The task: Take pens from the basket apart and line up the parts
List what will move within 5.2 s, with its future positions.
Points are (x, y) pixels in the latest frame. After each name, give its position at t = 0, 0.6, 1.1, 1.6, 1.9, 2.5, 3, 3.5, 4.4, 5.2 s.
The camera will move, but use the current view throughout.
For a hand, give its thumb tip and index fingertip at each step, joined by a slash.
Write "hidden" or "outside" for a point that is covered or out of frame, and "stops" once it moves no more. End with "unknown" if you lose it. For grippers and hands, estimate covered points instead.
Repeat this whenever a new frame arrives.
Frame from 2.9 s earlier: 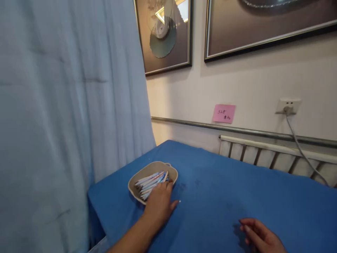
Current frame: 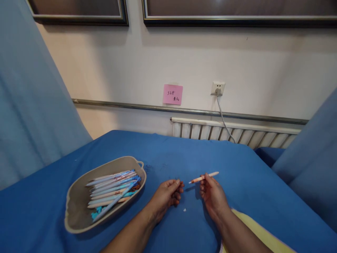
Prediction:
peach pen (long barrel with tip): (205, 177) (203, 177) (193, 181) (194, 181) (195, 181) (195, 180) (194, 183) (193, 183) stops
left hand: (181, 179)/(183, 186) (185, 189)/(184, 183) (186, 182)/(184, 185) (179, 176)/(183, 188) (182, 180)/(180, 188) (183, 179)/(182, 187) (183, 178)/(185, 193) (183, 179)/(184, 192) (183, 180)/(184, 193) (184, 180)/(185, 195)
right hand: (205, 173)/(203, 177) (203, 174)/(201, 177) (199, 176)/(195, 179) (200, 176)/(198, 180) (201, 175)/(199, 179) (200, 176)/(197, 180) (198, 178)/(195, 181) stops

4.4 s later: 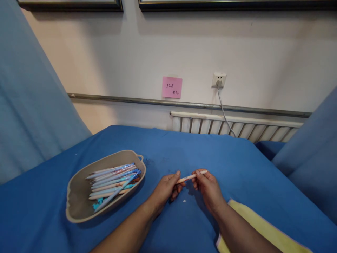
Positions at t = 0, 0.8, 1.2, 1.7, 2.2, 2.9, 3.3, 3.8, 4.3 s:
left hand: (182, 173)/(183, 186) (183, 173)/(184, 187) (184, 173)/(184, 188) (188, 180)/(184, 181) (185, 175)/(184, 183) (184, 174)/(184, 188) (185, 175)/(185, 188) (184, 174)/(185, 190) (183, 173)/(184, 190)

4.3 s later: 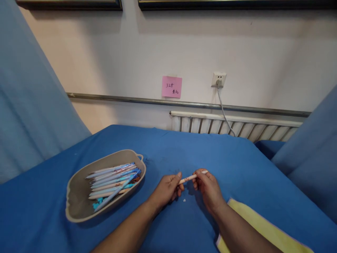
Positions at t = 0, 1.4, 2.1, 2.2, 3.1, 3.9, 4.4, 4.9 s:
peach pen (long barrel with tip): (192, 177) (186, 184) (188, 180) (186, 183) (186, 178) (181, 176) (180, 173) (176, 170)
short peach patterned pen upper barrel: hidden (196, 171) (202, 170) (202, 170) (207, 168) (195, 175) (197, 172) (216, 149)
thin white pen plunger: hidden hidden hidden hidden hidden (186, 186) (187, 180) (183, 178)
left hand: (183, 172)/(184, 189) (190, 179)/(186, 189) (186, 175)/(186, 190) (186, 174)/(188, 190) (186, 176)/(182, 186) (188, 181)/(183, 186) (185, 178)/(184, 181) (183, 173)/(181, 179)
right hand: (198, 170)/(196, 174) (192, 172)/(189, 178) (197, 170)/(194, 175) (197, 169)/(194, 175) (203, 165)/(204, 169) (190, 175)/(190, 179) (196, 170)/(194, 175) (216, 147)/(217, 147)

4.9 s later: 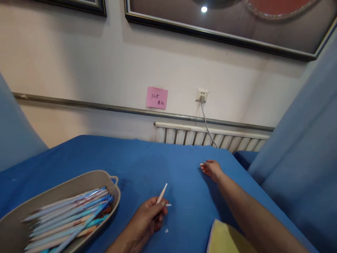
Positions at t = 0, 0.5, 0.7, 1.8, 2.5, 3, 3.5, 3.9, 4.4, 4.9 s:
peach pen (long barrel with tip): (161, 195) (162, 186) (162, 187) (162, 192) (166, 194) (165, 188) (165, 186) (166, 186) (165, 187) (158, 197)
thin white pen plunger: (168, 205) (168, 200) (168, 200) (171, 201) (170, 204) (192, 180) (203, 168) (208, 162) stops
left hand: (169, 200)/(166, 206) (167, 198)/(166, 202) (167, 198)/(167, 202) (167, 198)/(169, 200) (170, 200)/(172, 199) (167, 194)/(167, 188) (166, 194)/(168, 190) (167, 194)/(169, 190) (166, 195)/(169, 192) (163, 195)/(171, 195)
right hand: (202, 162)/(203, 162) (207, 156)/(208, 158) unknown

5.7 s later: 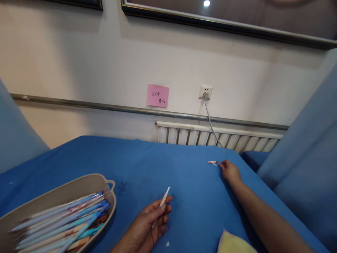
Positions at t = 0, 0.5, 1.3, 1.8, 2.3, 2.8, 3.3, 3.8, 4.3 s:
peach pen (long barrel with tip): (163, 201) (167, 210) (206, 168) (213, 164) stops
left hand: (168, 206)/(170, 199) (172, 206)/(175, 204) (169, 202)/(171, 196) (166, 206)/(168, 200) (165, 210)/(166, 201) (166, 207)/(167, 202) stops
right hand: (220, 164)/(220, 164) (203, 169)/(202, 163) (211, 169)/(209, 169) (214, 169)/(212, 168) (169, 245)/(167, 246) (213, 163)/(212, 165) (220, 162)/(219, 163) (218, 163)/(215, 163) (222, 162)/(221, 165)

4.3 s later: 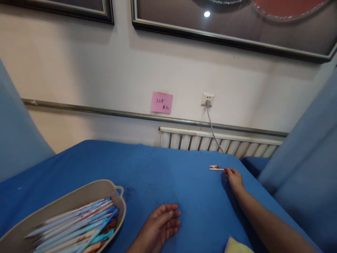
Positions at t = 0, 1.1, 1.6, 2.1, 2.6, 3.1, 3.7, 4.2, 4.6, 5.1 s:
light blue pen: (94, 235) hidden (150, 214) (190, 218) (195, 205) (194, 205) (194, 206) (196, 208) (197, 208) (191, 201)
left hand: (175, 212)/(176, 208) outside (157, 208)/(152, 216) (188, 214)/(192, 229) (186, 215)/(183, 213) (186, 212)/(181, 214) (188, 217)/(184, 214) (189, 218)/(188, 222) (190, 216)/(184, 226) (180, 208)/(177, 210)
right hand: (225, 167)/(224, 170) (186, 234)/(185, 227) (185, 231)/(182, 227) (200, 209)/(196, 212) (205, 204)/(201, 202) (202, 205)/(199, 207) (200, 207)/(199, 209) (199, 209)/(196, 212) (198, 209)/(195, 212) (207, 200)/(203, 198)

